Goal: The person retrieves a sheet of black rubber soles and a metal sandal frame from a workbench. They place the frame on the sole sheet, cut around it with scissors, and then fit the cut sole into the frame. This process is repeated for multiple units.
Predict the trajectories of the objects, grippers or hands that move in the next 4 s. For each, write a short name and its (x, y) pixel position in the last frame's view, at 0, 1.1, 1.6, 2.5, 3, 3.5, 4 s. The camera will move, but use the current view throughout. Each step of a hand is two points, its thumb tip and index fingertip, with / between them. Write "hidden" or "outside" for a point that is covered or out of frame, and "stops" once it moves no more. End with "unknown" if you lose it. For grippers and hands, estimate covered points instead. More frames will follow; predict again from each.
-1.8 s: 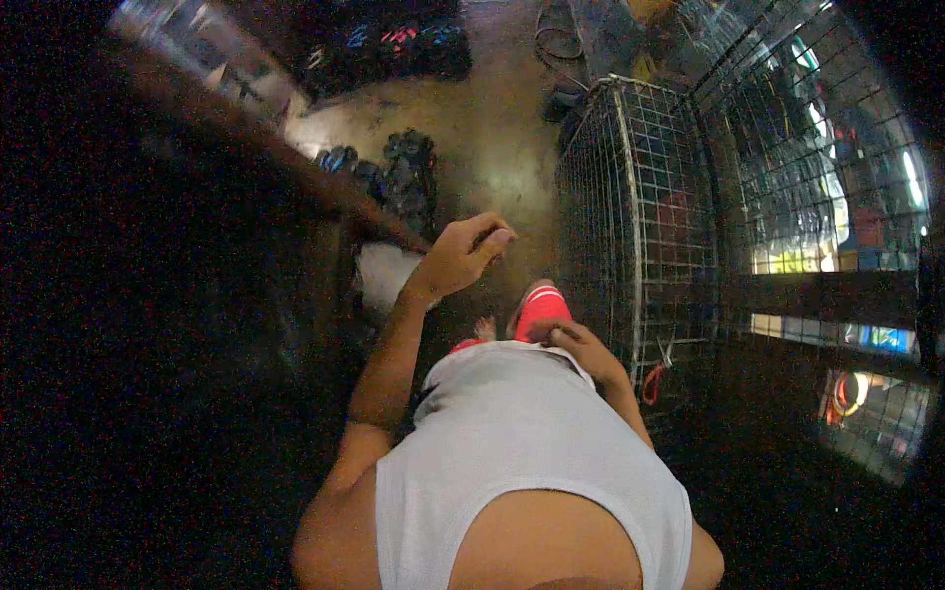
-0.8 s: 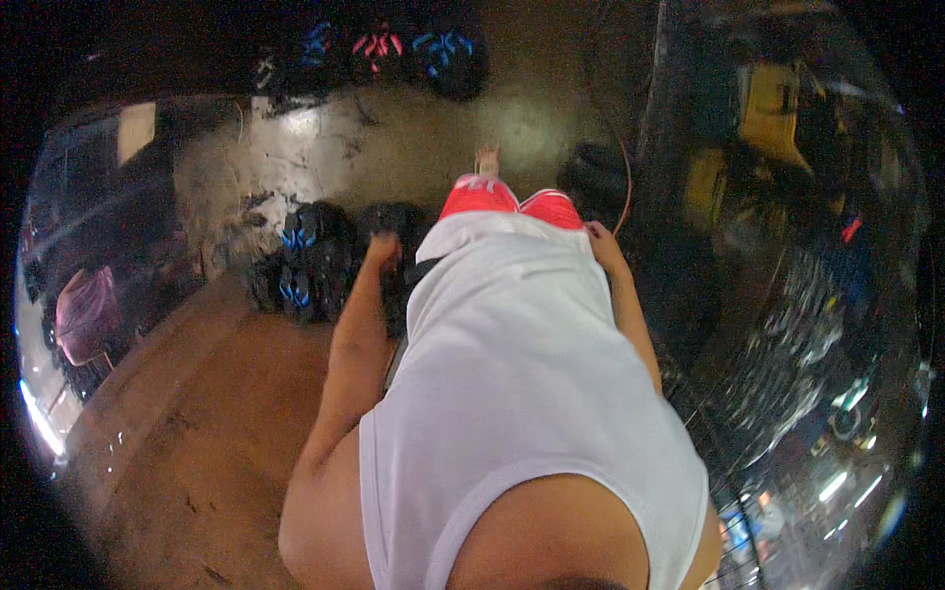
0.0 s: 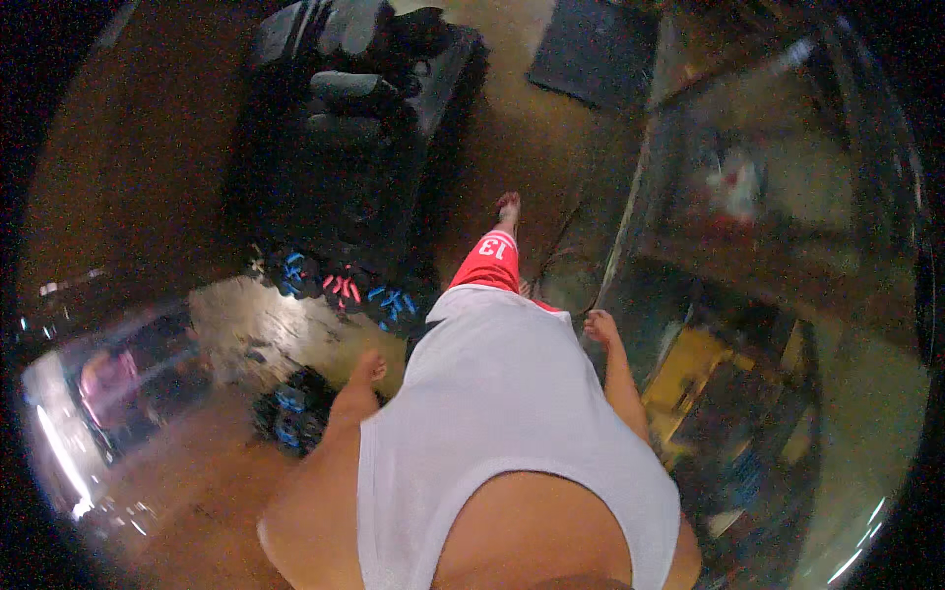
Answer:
left hand: (379, 328)/(384, 338) (473, 47)/(472, 58) outside outside (257, 34)/(259, 42) (243, 42)/(243, 51) (255, 43)/(252, 54)
right hand: (586, 309)/(585, 311) (617, 3)/(615, 7) outside outside outside outside outside

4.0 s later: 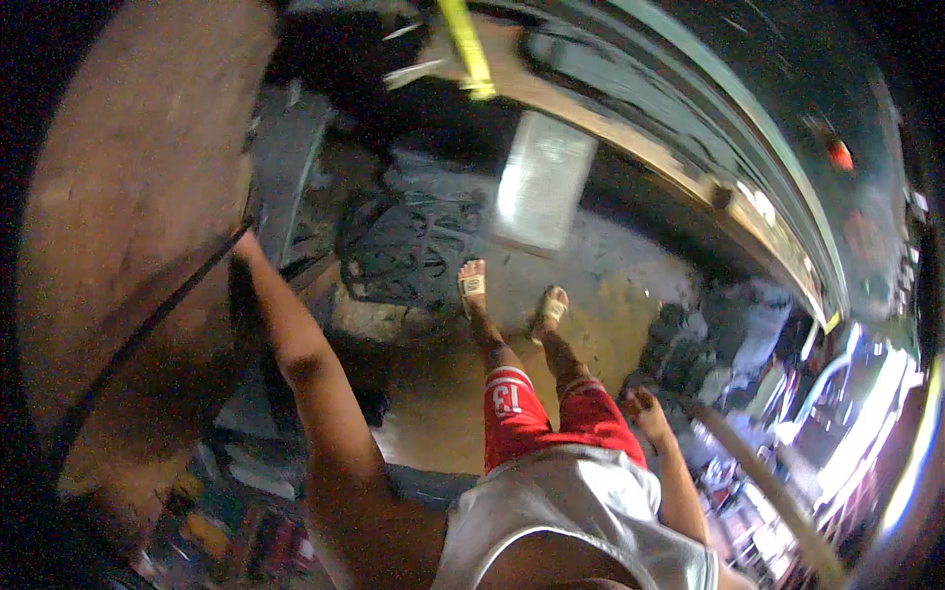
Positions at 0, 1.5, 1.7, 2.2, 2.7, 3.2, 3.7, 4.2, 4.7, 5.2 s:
left hand: (239, 217)/(225, 219) (635, 145)/(618, 129) (647, 169)/(616, 174) (682, 176)/(612, 192) (718, 190)/(705, 176) (727, 199)/(706, 174) (670, 227)/(659, 206) (526, 428)/(524, 424) (506, 469)/(506, 459) (362, 462)/(364, 446)
right hand: (628, 394)/(627, 401) (844, 325)/(851, 323) (851, 346)/(855, 343) (887, 289)/(890, 278) (883, 260)/(881, 249) (885, 259)/(883, 251) (885, 266)/(887, 256) (853, 314)/(852, 315) (605, 414)/(595, 393) (318, 376)/(322, 360)

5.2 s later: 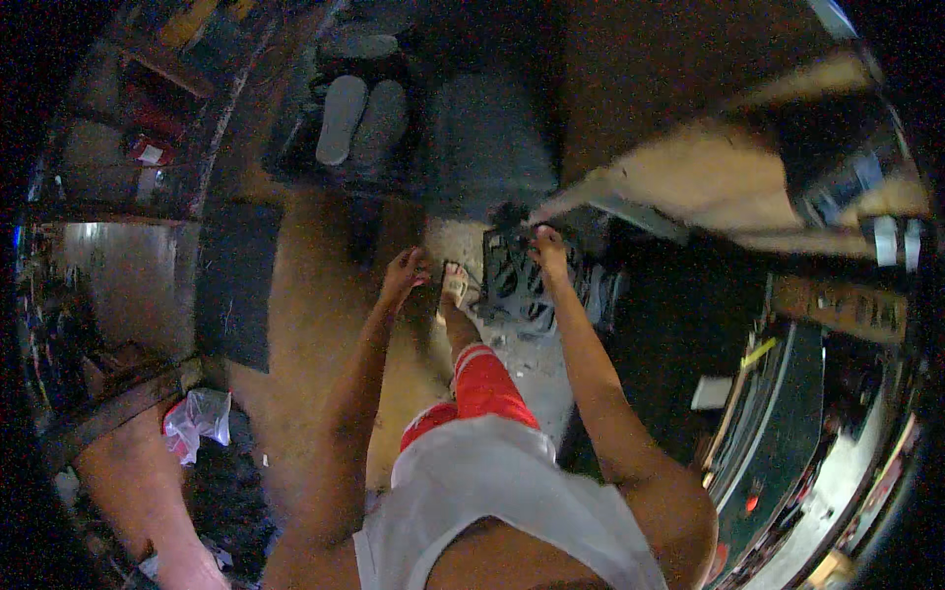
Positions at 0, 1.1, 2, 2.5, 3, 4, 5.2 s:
stack of black rubber sole sheets: (490, 140) (336, 212) (625, 552) outside outside stops
left hand: (415, 251)/(420, 251) (285, 293)/(275, 245) (526, 498)/(559, 469) (747, 588)/(753, 564) (769, 581)/(766, 582) outside outside
right hand: (544, 227)/(541, 226) (447, 309)/(436, 305) (579, 562)/(599, 528) outside outside outside outside

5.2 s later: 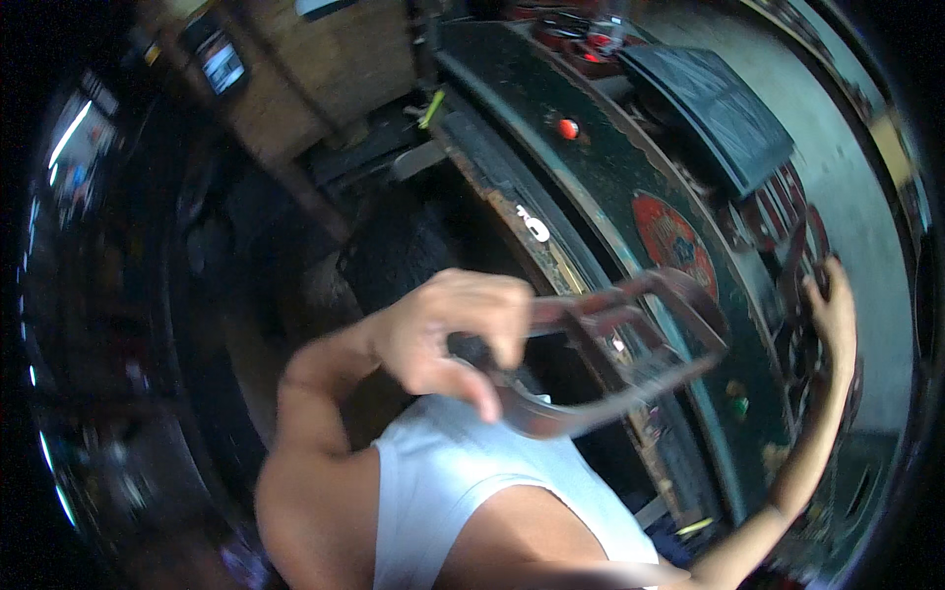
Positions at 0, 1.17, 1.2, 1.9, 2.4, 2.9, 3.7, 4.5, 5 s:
metal sole-shaped cutting frame: (598, 354) (436, 218) (446, 215) (571, 234) (577, 230) (593, 222) (814, 278) (815, 262) (801, 253)
left hand: (483, 439)/(489, 375) (386, 245)/(372, 236) (402, 241)/(386, 230) (520, 278)/(520, 266) (518, 279)/(522, 272) (570, 240)/(564, 229) (791, 316)/(800, 289) (803, 279)/(805, 268) (767, 208)/(776, 202)
right hand: (816, 274)/(826, 263) (564, 355)/(592, 356) (562, 357)/(590, 358) (554, 370)/(579, 367) (694, 294)/(706, 286) (831, 264)/(835, 247) (824, 258)/(828, 246) (827, 261)/(837, 252) (802, 203)/(807, 189)

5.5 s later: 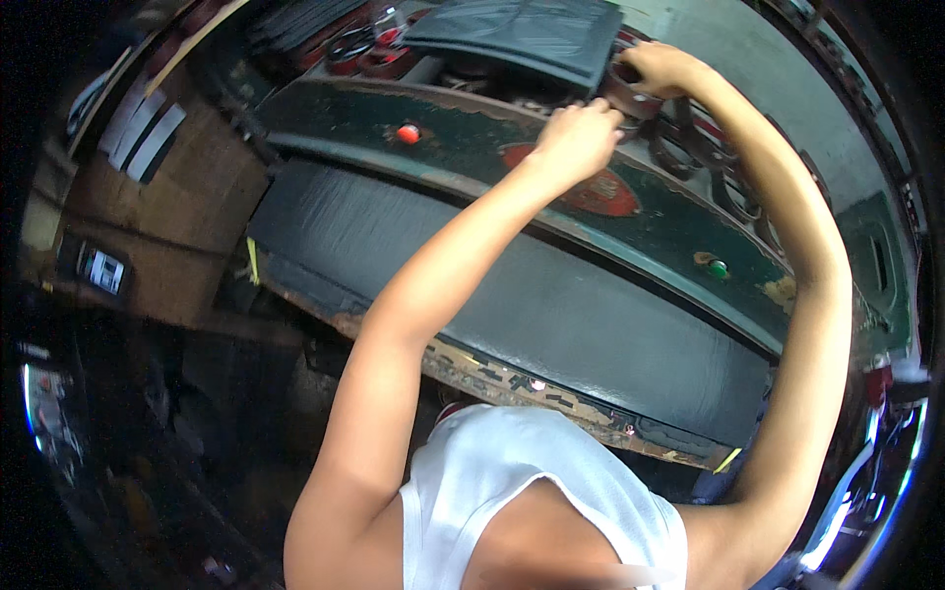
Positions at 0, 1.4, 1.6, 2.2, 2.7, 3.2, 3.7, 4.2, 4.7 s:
metal sole-shaped cutting frame: (620, 121) (400, 272) stops
left hand: (616, 135)/(610, 122) (379, 330)/(368, 309) (332, 308)/(320, 288) (95, 248)/(79, 298) (107, 259)/(86, 306) (122, 271)/(98, 309) (122, 275)/(98, 306) (120, 268)/(89, 297) (123, 273)/(93, 295)
right hand: (633, 91)/(620, 67) (669, 243)/(670, 232) (672, 294)/(676, 288) (644, 336)/(647, 332) (648, 339)/(652, 334) (646, 355)/(650, 351) stops

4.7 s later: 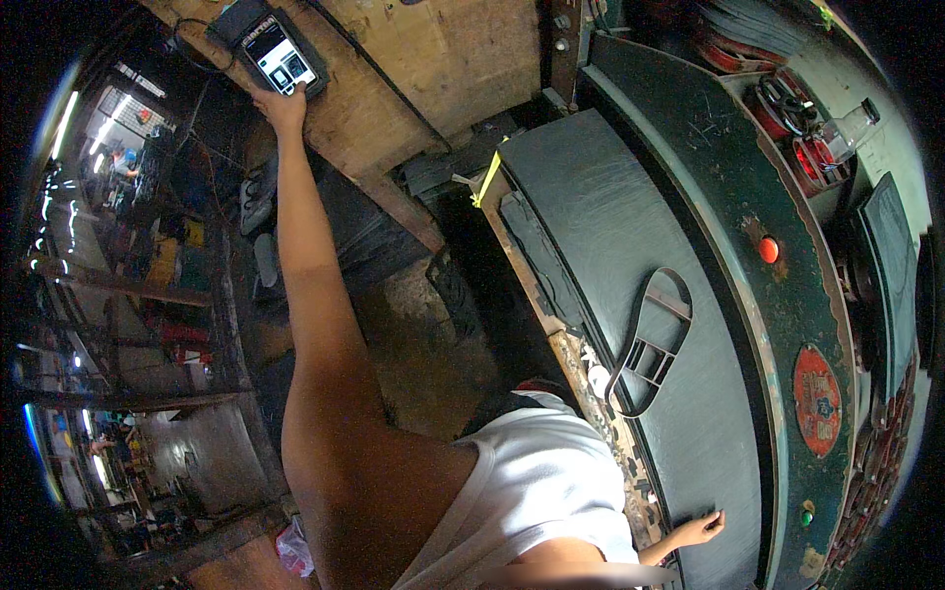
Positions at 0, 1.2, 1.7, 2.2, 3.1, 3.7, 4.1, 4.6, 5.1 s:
single black rubber sole sheet: hidden hidden hidden (897, 269) (797, 589) (680, 516) (682, 488) (677, 488) (673, 493)
metal sole-shaped cutting frame: (651, 342) (651, 342) (651, 342) (645, 331) (644, 333) (629, 319) (694, 427) (706, 469) (703, 472)
left hand: (306, 81)/(249, 83) (273, 38)/(224, 79) (520, 235)/(504, 203) (630, 384)/(648, 370) (632, 374)/(644, 369) (641, 342)/(641, 317) (725, 444)/(711, 422) (728, 490)/(710, 466) (673, 441)/(705, 413)
right hand: (719, 514)/(722, 513) (717, 514)/(720, 513) (719, 509)/(722, 508) (878, 312)/(903, 321) outside (651, 561)/(653, 562) (652, 539)/(674, 540) (658, 541)/(680, 537) (686, 521)/(712, 517)

